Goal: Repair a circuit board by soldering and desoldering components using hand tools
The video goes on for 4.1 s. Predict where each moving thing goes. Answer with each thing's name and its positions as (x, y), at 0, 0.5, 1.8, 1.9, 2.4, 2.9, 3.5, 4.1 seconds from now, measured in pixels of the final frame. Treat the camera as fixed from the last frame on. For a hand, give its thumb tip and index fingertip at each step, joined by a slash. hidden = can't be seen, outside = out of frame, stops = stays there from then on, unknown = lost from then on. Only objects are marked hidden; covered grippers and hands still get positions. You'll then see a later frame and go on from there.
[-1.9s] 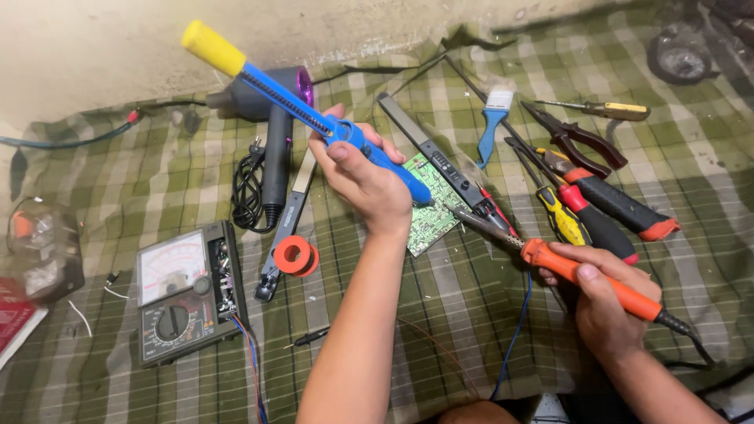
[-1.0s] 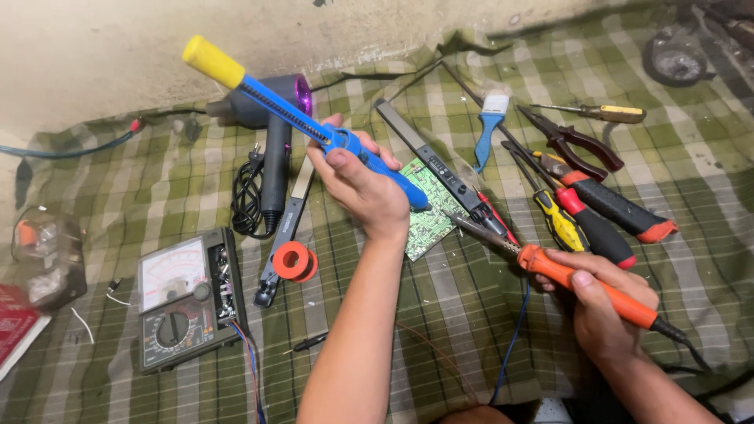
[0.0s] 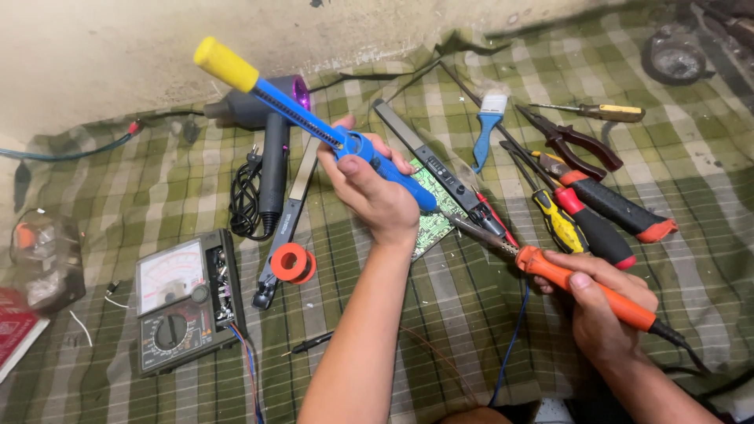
blue and yellow desoldering pump: (345, 143) (347, 144) hidden hidden (308, 161) (331, 159) (332, 160) (339, 166)
orange soldering iron: (558, 274) (559, 273) (564, 234) (542, 244) (580, 276) (571, 275) stops
left hand: (342, 162)/(355, 125) (353, 157)/(361, 132) (400, 99)/(436, 86) (347, 116)/(382, 95) (301, 186)/(316, 139) (331, 179)/(339, 139) (335, 181)/(343, 140) (345, 177)/(352, 149)
right hand: (574, 278)/(554, 258) (574, 274)/(553, 256) (564, 236)/(535, 215) (563, 250)/(528, 229) (600, 278)/(570, 255) (586, 281)/(563, 255) stops

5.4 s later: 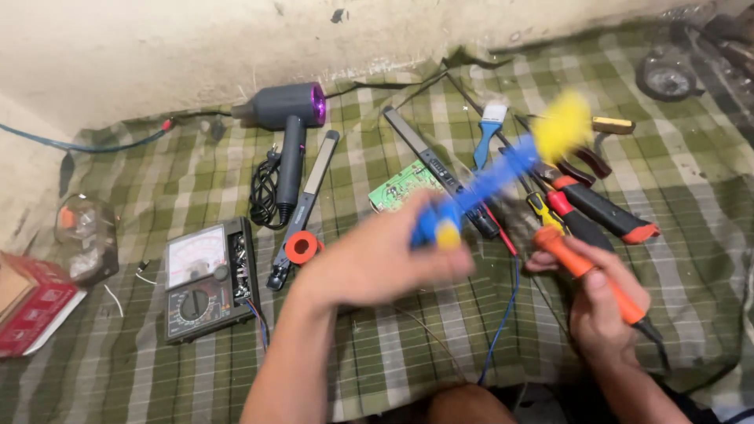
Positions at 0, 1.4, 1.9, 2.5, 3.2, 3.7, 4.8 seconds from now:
blue and yellow desoldering pump: (454, 210) (345, 148) (346, 152) (359, 158) (382, 176) (390, 181) (388, 182)
orange soldering iron: (571, 259) (533, 279) (536, 276) (538, 278) (544, 274) (545, 273) (549, 266)
green and brown circuit board: (406, 191) (406, 191) (406, 191) (406, 191) (418, 205) stops
left hand: (460, 249)/(454, 223) (345, 167)/(353, 134) (344, 175)/(354, 136) (367, 170)/(368, 143) (402, 195)/(379, 178) (409, 204)/(384, 187) (411, 206)/(384, 186)
right hand: (588, 279)/(568, 244) (545, 288)/(524, 263) (552, 286)/(531, 260) (552, 285)/(532, 262) (561, 289)/(539, 261) (566, 286)/(542, 258) (572, 273)/(544, 251)

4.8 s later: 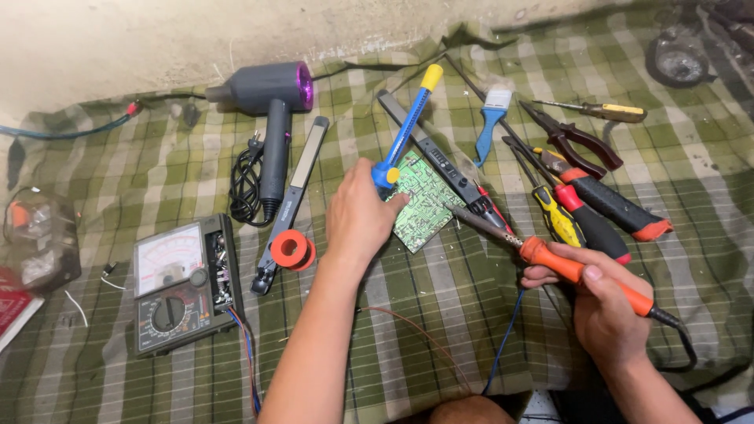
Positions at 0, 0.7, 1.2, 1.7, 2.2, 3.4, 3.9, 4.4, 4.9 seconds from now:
blue and yellow desoldering pump: (384, 172) (384, 172) (385, 173) (385, 172) (385, 173) (385, 174) (387, 173) (385, 174) (341, 164)
orange soldering iron: (560, 265) (561, 263) (561, 262) (556, 264) (563, 263) (562, 265) (563, 261) (567, 261) (584, 252)
green and brown circuit board: (421, 200) (420, 200) (420, 201) (420, 200) (421, 201) (421, 202) (422, 201) (422, 203) (402, 204)
left hand: (409, 198)/(379, 176) (409, 199)/(379, 176) (409, 198)/(379, 177) (409, 198)/(379, 175) (411, 199)/(380, 178) (411, 200)/(381, 181) (410, 199)/(380, 178) (411, 201)/(380, 179) (353, 180)/(323, 160)
right hand: (586, 273)/(554, 248) (587, 270)/(555, 245) (586, 270)/(556, 246) (587, 268)/(552, 250) (590, 273)/(559, 246) (588, 273)/(557, 247) (590, 268)/(558, 245) (597, 270)/(566, 245) (631, 267)/(580, 239)

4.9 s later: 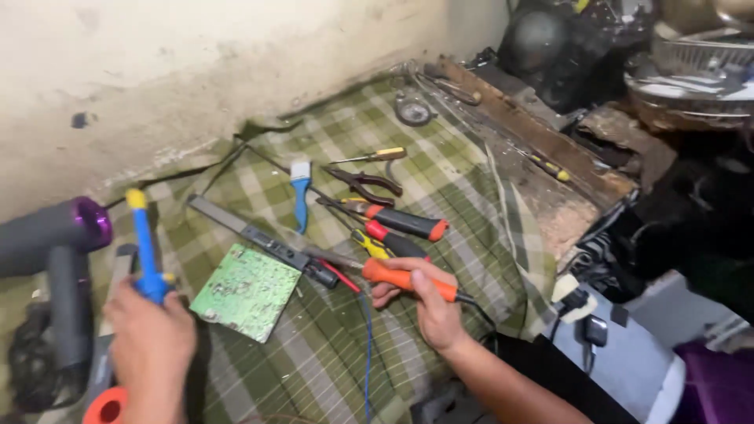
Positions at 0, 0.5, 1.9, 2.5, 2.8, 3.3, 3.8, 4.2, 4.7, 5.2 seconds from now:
blue and yellow desoldering pump: (152, 284) (147, 225) stops
orange soldering iron: (389, 276) (392, 277) (391, 298) (464, 67) (467, 64) (452, 67) (452, 57) (460, 72) (443, 67) (431, 87)
green and brown circuit board: (245, 292) (269, 278) (276, 268) (132, 288) (147, 281) (177, 271) (176, 272) (165, 275) (166, 275) (180, 275)
left hand: (180, 292)/(138, 284) (310, 302)/(237, 248) (313, 300)/(240, 237) (29, 323)/(142, 237) (44, 314)/(149, 235) (94, 281)/(186, 234) (100, 277)/(180, 235) (74, 291)/(158, 234) (80, 289)/(165, 231) (74, 299)/(174, 231)
right hand: (418, 275)/(386, 266) (428, 275)/(404, 259) (433, 302)/(408, 283) (489, 42)/(469, 66) (508, 39)/(496, 65) (495, 35)/(461, 64) (488, 26)/(482, 46) (488, 49)/(489, 64) (462, 42)/(465, 68) (393, 150)/(393, 136)

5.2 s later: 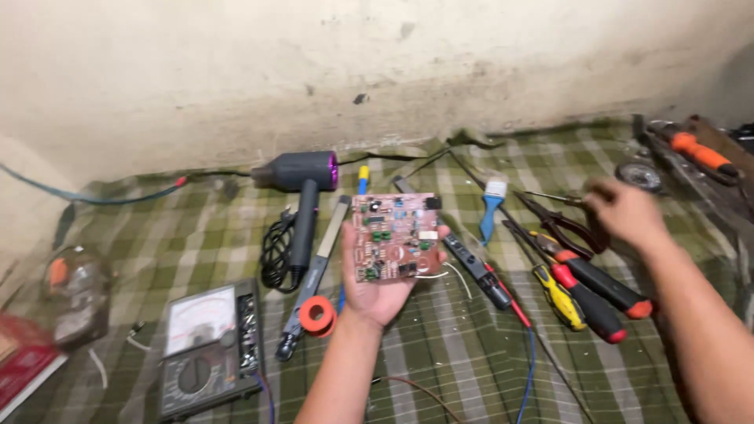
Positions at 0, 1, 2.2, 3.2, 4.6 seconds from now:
green and brown circuit board: (396, 237) (422, 248) (395, 243) (401, 251) (403, 250)
small screwdriver with pale yellow handle: (568, 199) (466, 263) (438, 281) (443, 281) (424, 288)
left hand: (347, 224)/(413, 202) (424, 257)/(390, 196) (377, 220)/(379, 206) (387, 226)/(389, 215) (387, 229)/(392, 214)
right hand: (589, 198)/(594, 185) (456, 264)/(454, 265) (450, 294)/(437, 282) (455, 296)/(444, 282) (448, 302)/(439, 295)

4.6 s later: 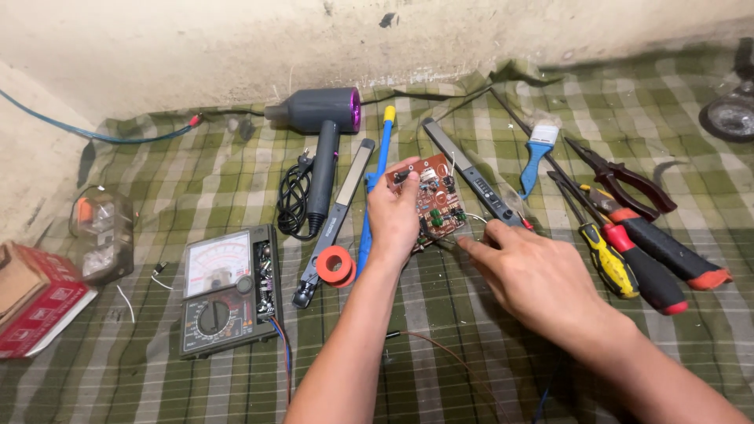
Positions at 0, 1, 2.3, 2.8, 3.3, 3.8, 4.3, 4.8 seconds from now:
green and brown circuit board: (429, 201) (427, 203) (420, 205) (420, 204) (421, 206) (427, 205) (428, 208) (455, 208)
small screwdriver with pale yellow handle: (452, 247) (452, 250) (444, 251) (446, 250) (443, 247) (434, 232) hidden hidden
left hand: (412, 177)/(418, 160) (405, 178)/(410, 163) (398, 181)/(398, 166) (398, 180)/(398, 165) (397, 181)/(397, 166) (408, 180)/(405, 165) (413, 180)/(367, 162) (475, 194)/(477, 177)
right hand: (478, 262)/(468, 253) (476, 260)/(471, 257) (474, 283)/(456, 249) (471, 284)/(458, 249) (463, 279)/(453, 246) (451, 255)/(432, 224) (476, 238)/(456, 201) (490, 234)/(478, 194)

